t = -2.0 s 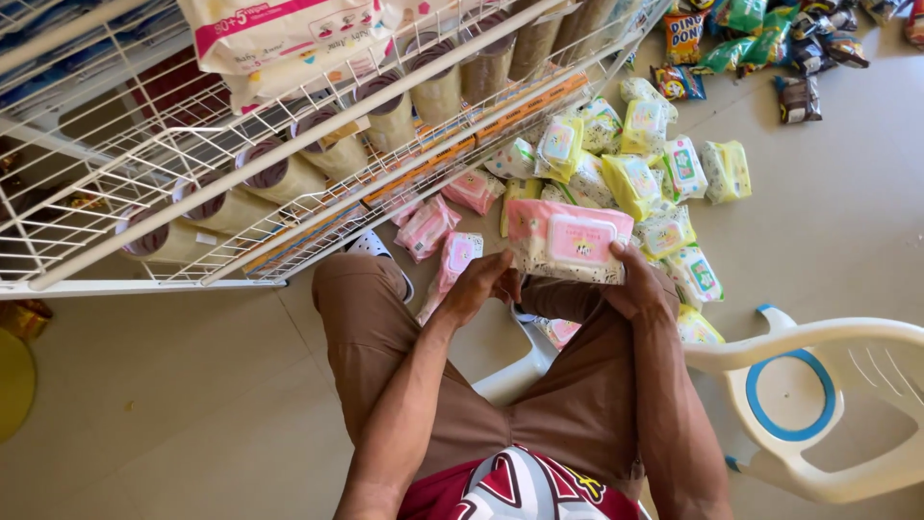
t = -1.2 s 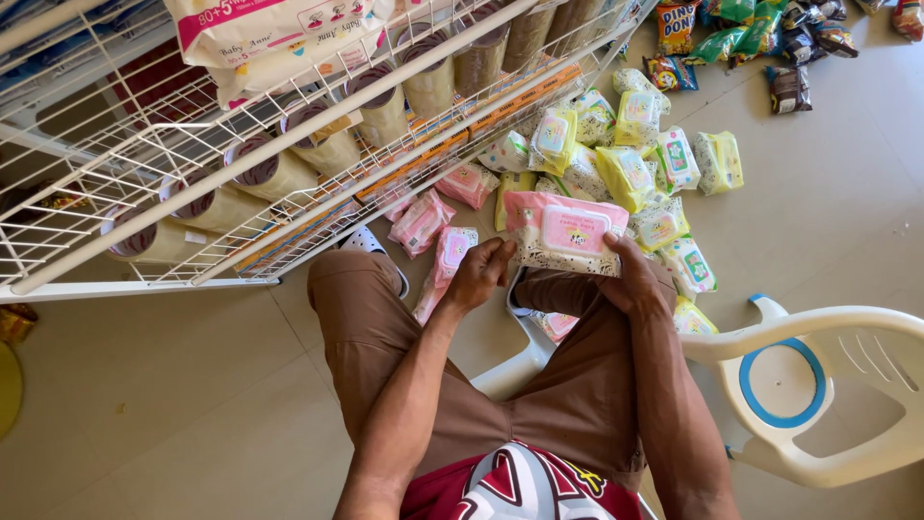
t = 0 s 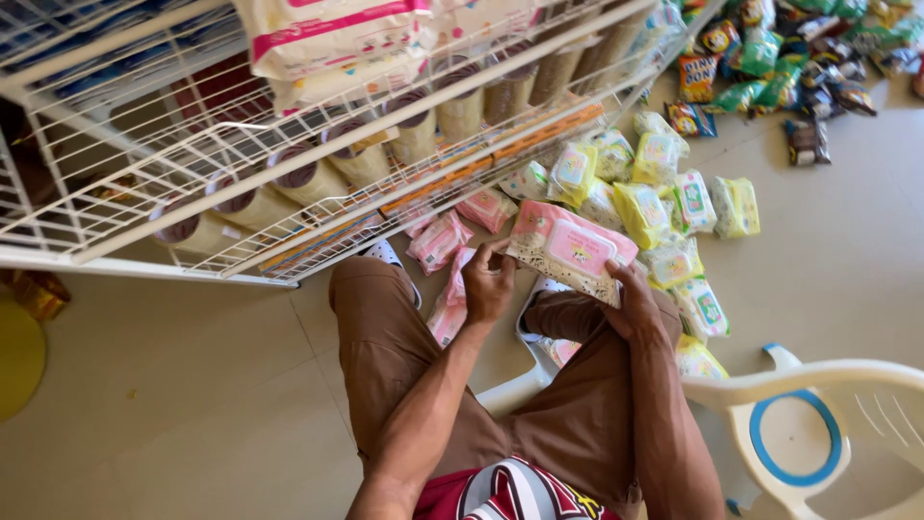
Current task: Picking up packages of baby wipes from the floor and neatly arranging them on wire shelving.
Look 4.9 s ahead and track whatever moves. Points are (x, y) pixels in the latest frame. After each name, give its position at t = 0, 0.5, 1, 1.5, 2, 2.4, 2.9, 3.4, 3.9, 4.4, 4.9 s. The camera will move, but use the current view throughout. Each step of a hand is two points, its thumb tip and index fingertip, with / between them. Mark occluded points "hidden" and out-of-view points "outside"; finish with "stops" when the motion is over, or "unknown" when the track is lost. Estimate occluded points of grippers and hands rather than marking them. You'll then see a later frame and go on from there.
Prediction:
pink cow-print baby wipes pack: (572, 253) (561, 267) (473, 179) (275, 27) (218, 39) (219, 48) (188, 60) (142, 55) (70, 85) stops
left hand: (510, 255)/(509, 241) (493, 271)/(490, 240) (381, 193)/(388, 158) (104, 4)/(140, 9) (96, 16)/(117, 35) (99, 41)/(87, 35) (78, 43)/(54, 36) (116, 36)/(92, 30) (474, 177)/(470, 166) (507, 287)/(498, 285) (460, 231)/(444, 211)
right hand: (611, 261)/(598, 246) (592, 272)/(576, 258) (477, 182)/(472, 163) outside (179, 34)/(191, 24) (223, 54)/(234, 29) (185, 70)/(161, 22) (270, 63)/(254, 55) (546, 159)/(538, 151) (577, 177)/(569, 174) (516, 266)/(513, 269)

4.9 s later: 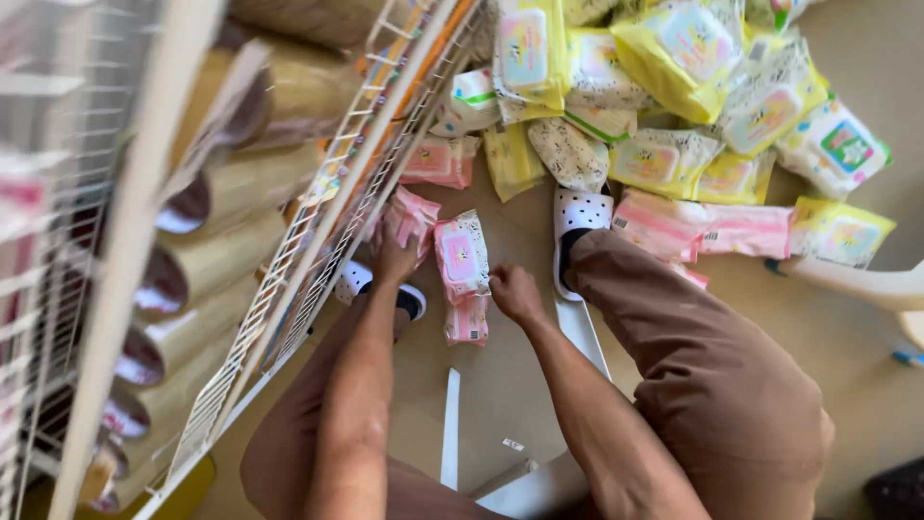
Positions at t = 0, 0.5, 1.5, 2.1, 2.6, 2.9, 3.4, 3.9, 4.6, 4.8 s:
pink cow-print baby wipes pack: hidden hidden (386, 217) (433, 224) (441, 266) (463, 300) (446, 412) (434, 476) (413, 466) (410, 473)
pink baby wipes pack with barcode: (410, 218) (417, 204) (425, 227) (498, 251) (491, 261) (497, 291) hidden hidden hidden hidden
pink baby wipes pack with flip lid: (462, 254) (462, 247) (472, 258) (528, 299) stops
left hand: (416, 235)/(387, 215) (430, 195)/(390, 189) (403, 192)/(367, 222) (465, 237)/(446, 255) (435, 299)/(444, 304) (433, 335)/(457, 325) (365, 446)/(420, 428) (322, 519)/(360, 470) (319, 486)/(323, 476) (312, 499)/(322, 486)
right hand: (493, 275)/(493, 273) (485, 258)/(484, 259) (496, 263)/(493, 264) (500, 252)/(498, 249) (502, 255)/(499, 250) (494, 262)/(493, 253) (487, 355)/(463, 317) (475, 475)/(458, 407) (450, 464)/(437, 401) (447, 462)/(432, 402)

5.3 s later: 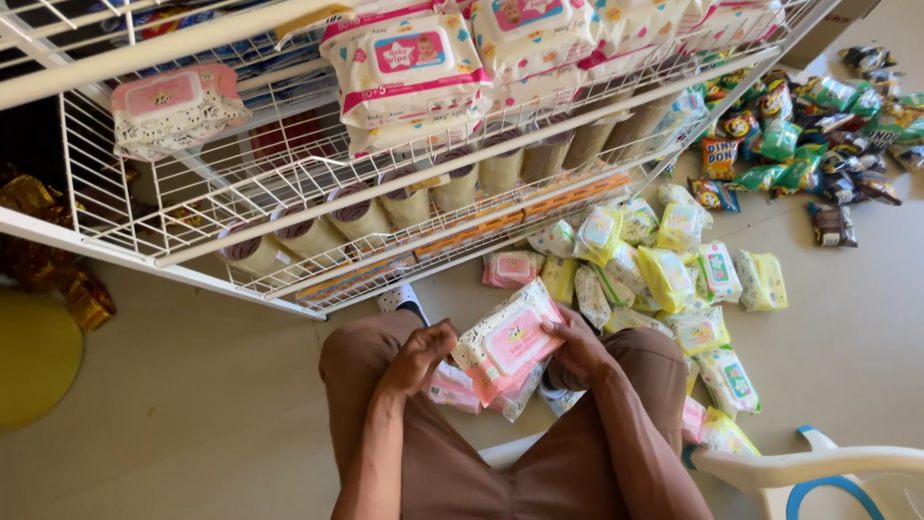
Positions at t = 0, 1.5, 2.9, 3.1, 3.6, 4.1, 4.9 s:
pink cow-print baby wipes pack: (510, 341) (523, 296) (469, 314) (469, 314) (454, 309) (461, 301) (403, 270)
left hand: (454, 341)/(453, 345) (477, 323)/(472, 324) (445, 303)/(443, 295) (444, 303)/(441, 297) (430, 304)/(427, 300) (437, 303)/(431, 298) (375, 291)/(355, 269)
right hand: (545, 321)/(530, 301) (560, 298)/(552, 283) (529, 321)/(527, 324) (536, 313)/(531, 318) (489, 351)/(507, 346) (507, 330)/(516, 315) (435, 283)/(445, 263)

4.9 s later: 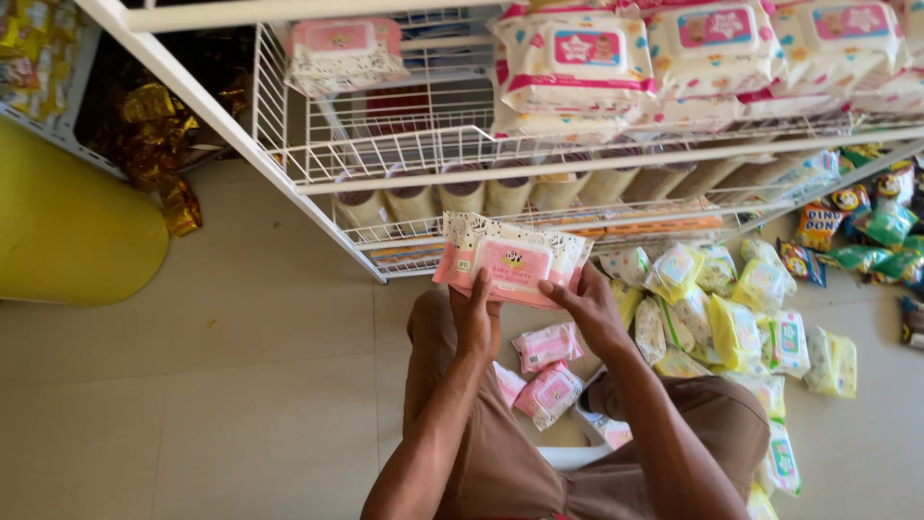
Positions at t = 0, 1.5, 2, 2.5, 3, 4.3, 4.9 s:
pink cow-print baby wipes pack: (513, 261) (465, 24) (465, 43) (470, 33) (469, 38) hidden hidden
left hand: (483, 274)/(462, 248) (450, 29)/(458, 42) (451, 41)/(468, 53) (453, 36)/(462, 51) (450, 43)/(453, 74) (562, 377)/(555, 375) (554, 402)/(544, 405)
right hand: (546, 283)/(552, 265) (493, 62)/(492, 64) (477, 82)/(477, 84) (478, 76)/(468, 78) (469, 98)/(471, 67) (743, 389)/(739, 383) (699, 468)/(699, 465)

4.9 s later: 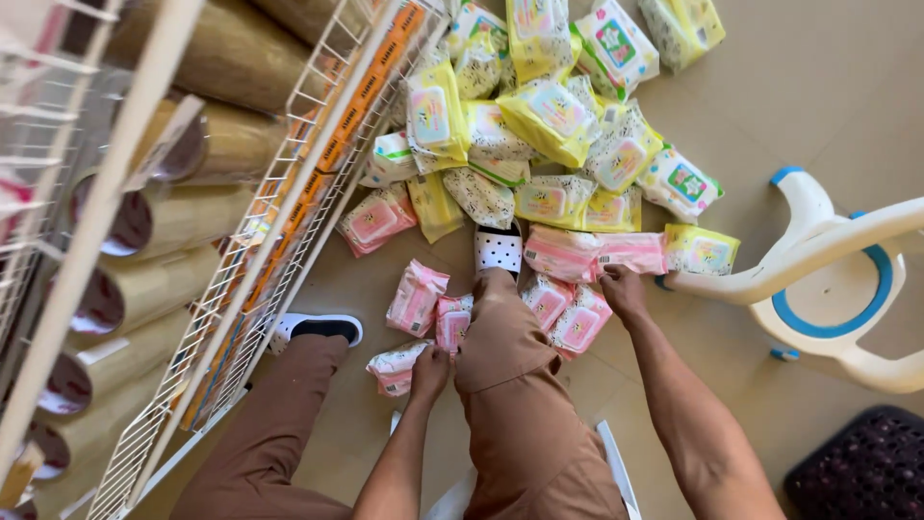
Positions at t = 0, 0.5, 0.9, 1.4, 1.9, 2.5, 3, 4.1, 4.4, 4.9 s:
pink cow-print baby wipes pack: (563, 253) (571, 245) (574, 247) (563, 245) (509, 324) outside (393, 503) (396, 479) (400, 472) (399, 464)
left hand: (446, 351)/(444, 355) (477, 255)/(474, 259) (532, 261)/(530, 260) (535, 230)/(542, 255) (477, 271)/(521, 250) outside/(347, 463) outside/(379, 456) (417, 510)/(372, 449) (418, 503)/(364, 446) (417, 488)/(365, 449)
right hand: (603, 276)/(605, 266) (577, 266)/(606, 253) (573, 263)/(599, 261) (567, 273)/(595, 247) (546, 370)/(536, 351) (411, 495)/(394, 428) (421, 405)/(422, 392) (440, 395)/(430, 394) (440, 391)/(434, 393) (430, 392)/(432, 382)

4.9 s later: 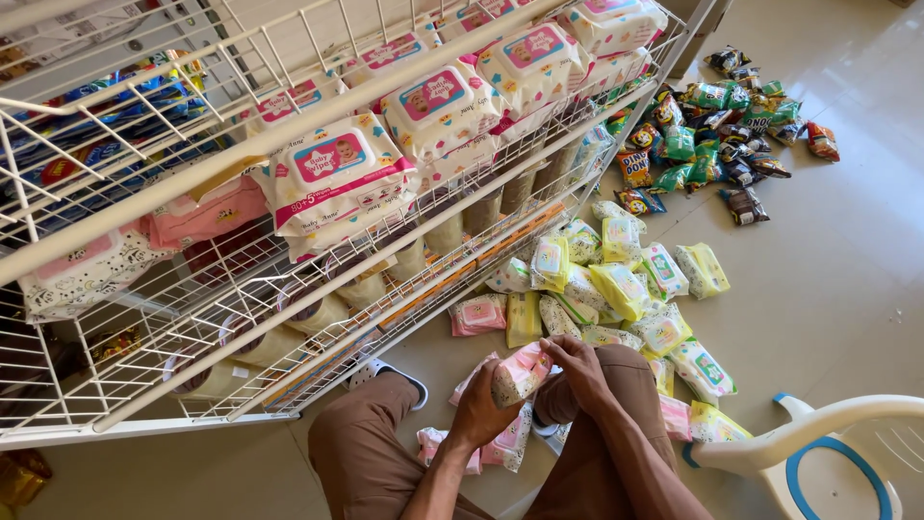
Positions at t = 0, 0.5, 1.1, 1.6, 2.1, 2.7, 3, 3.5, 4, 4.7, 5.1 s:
pink cow-print baby wipes pack: (521, 373) (520, 371) (517, 393) (516, 425) (516, 433) (506, 404) (518, 372) (523, 359) (528, 344) (526, 333) (531, 331)
left hand: (523, 399)/(501, 359) (512, 396)/(503, 355) (516, 396)/(513, 359) (513, 412)/(527, 394) (510, 410)/(523, 396) (500, 384)/(512, 376) (460, 355)/(481, 351) (464, 355)/(468, 351) (461, 349)/(475, 352) (461, 344)/(470, 359) (485, 361)/(469, 330)
right hand: (547, 342)/(541, 347) (551, 348)/(545, 358) (553, 337)/(549, 344) (527, 363)/(518, 372) (526, 362)/(536, 382) (522, 379)/(508, 369) (540, 374)/(526, 341) (554, 354)/(539, 329) (561, 341)/(554, 318) (563, 334)/(554, 315) (568, 330)/(555, 314)

